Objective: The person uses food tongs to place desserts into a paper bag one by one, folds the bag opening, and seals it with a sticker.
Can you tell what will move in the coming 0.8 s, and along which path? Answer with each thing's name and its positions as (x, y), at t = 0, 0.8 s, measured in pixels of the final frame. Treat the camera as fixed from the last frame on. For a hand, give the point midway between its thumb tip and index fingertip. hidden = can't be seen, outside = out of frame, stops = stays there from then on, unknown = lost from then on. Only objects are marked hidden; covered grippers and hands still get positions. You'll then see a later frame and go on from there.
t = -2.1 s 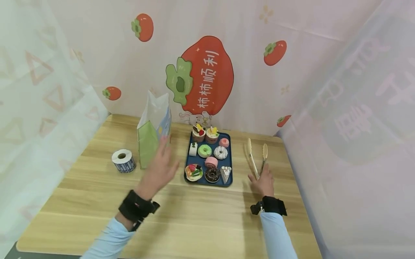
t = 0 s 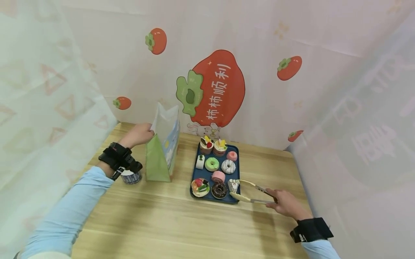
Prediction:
cream-tipped metal food tongs: (254, 194) (234, 144)
white triangular cake slice: (234, 186) (211, 128)
right hand: (263, 199) (248, 154)

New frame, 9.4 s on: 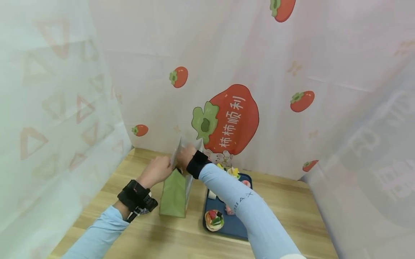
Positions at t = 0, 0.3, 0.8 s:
right hand: (182, 164) (183, 160) (204, 144)

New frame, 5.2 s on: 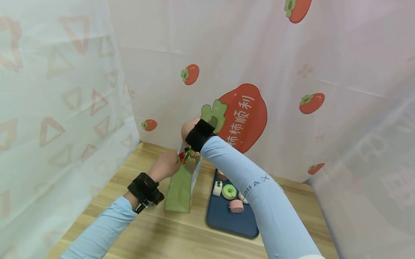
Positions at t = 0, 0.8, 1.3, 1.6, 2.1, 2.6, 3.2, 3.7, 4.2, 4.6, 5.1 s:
cream-tipped metal food tongs: hidden hidden (193, 157) (204, 142) (253, 168) (257, 216) (260, 221) (257, 222) (265, 201) (247, 160) (219, 143)
pink roll cake: (236, 206) (236, 206) (236, 206) (236, 206) (236, 206) (236, 206) (235, 207) (233, 208) (239, 183) (216, 148) (197, 148)

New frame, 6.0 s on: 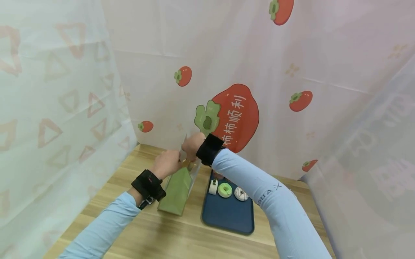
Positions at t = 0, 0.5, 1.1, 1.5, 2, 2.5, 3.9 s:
cream-tipped metal food tongs: (197, 149) (196, 153) (196, 157) (216, 156) (257, 169) (259, 203) (236, 160)
green and white paper bag: (180, 181) (181, 180) (185, 179) stops
white striped donut: (241, 194) (241, 194) (241, 194) (241, 194) (241, 194) (241, 194) (215, 151)
right hand: (190, 155) (189, 166) (205, 154) (225, 154) (267, 177) (265, 211) (248, 170)

